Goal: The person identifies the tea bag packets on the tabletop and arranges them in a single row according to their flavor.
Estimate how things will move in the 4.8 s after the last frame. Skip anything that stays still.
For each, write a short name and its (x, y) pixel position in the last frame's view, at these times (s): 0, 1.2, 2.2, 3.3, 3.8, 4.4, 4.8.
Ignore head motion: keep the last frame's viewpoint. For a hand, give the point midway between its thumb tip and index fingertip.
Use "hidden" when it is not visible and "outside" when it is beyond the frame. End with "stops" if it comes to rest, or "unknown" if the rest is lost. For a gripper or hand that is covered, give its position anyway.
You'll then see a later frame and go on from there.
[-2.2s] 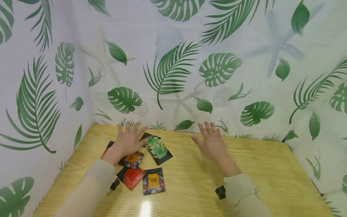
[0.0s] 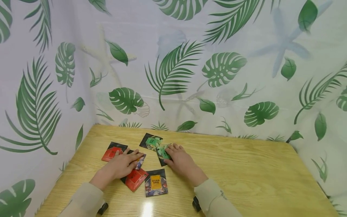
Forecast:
green tea bag packet: (164, 155) (187, 150) (207, 148) (213, 148) stops
right hand: (171, 150) (192, 145) (210, 144) (216, 144) stops

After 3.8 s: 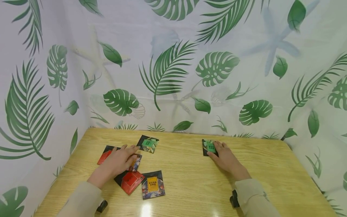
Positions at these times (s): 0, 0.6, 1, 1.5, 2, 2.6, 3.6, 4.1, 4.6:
green tea bag packet: (147, 143) (149, 144) (149, 145) (152, 145) (151, 147) (151, 147) (169, 148) (179, 148) (188, 147)
left hand: (146, 148) (152, 139) (152, 140) (158, 142) (158, 141) (159, 141) (176, 143) unknown

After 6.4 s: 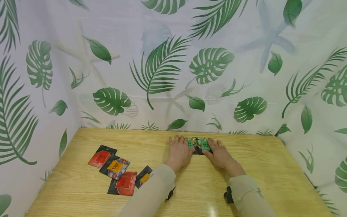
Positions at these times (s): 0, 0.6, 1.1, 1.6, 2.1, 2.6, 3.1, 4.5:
purple tea bag packet with orange label: (145, 177) (145, 177) (145, 177) (144, 184) (147, 178) (148, 173) (147, 171) (160, 147)
left hand: (194, 140) (177, 139) (162, 150) (156, 172) (157, 169) (160, 164) (159, 162) (169, 143)

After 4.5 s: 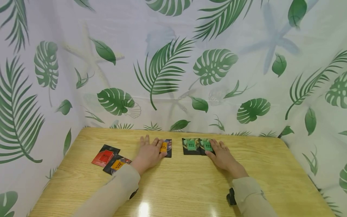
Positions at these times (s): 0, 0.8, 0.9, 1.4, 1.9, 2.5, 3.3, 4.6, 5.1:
purple tea bag packet with orange label: (163, 148) (174, 146) stops
purple tea bag packet with orange label: (118, 166) (118, 166) (118, 166) (118, 166) (118, 166) (118, 166) (117, 169) (130, 164) (137, 160)
left hand: (171, 143) (180, 141) unknown

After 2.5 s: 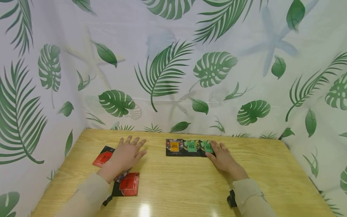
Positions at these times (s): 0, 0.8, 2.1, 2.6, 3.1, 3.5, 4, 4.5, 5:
purple tea bag packet with orange label: (120, 175) (118, 170) (131, 165) (137, 161) (141, 155) (146, 151) (155, 149) (158, 147) (158, 147)
left hand: (154, 143) (127, 165) (141, 158) (147, 154) (151, 148) (155, 145) (163, 143) (165, 141) (166, 140)

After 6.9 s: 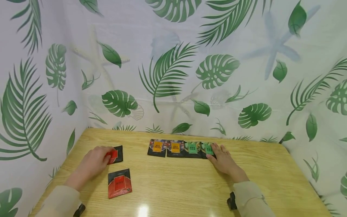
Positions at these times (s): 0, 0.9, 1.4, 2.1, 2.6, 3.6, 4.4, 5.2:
red and black tea bag packet: (112, 155) (122, 151) (131, 149) (134, 148) (139, 147) stops
left hand: (122, 149) (133, 148) (142, 146) (144, 144) (147, 143) (150, 143) (153, 143) (144, 143)

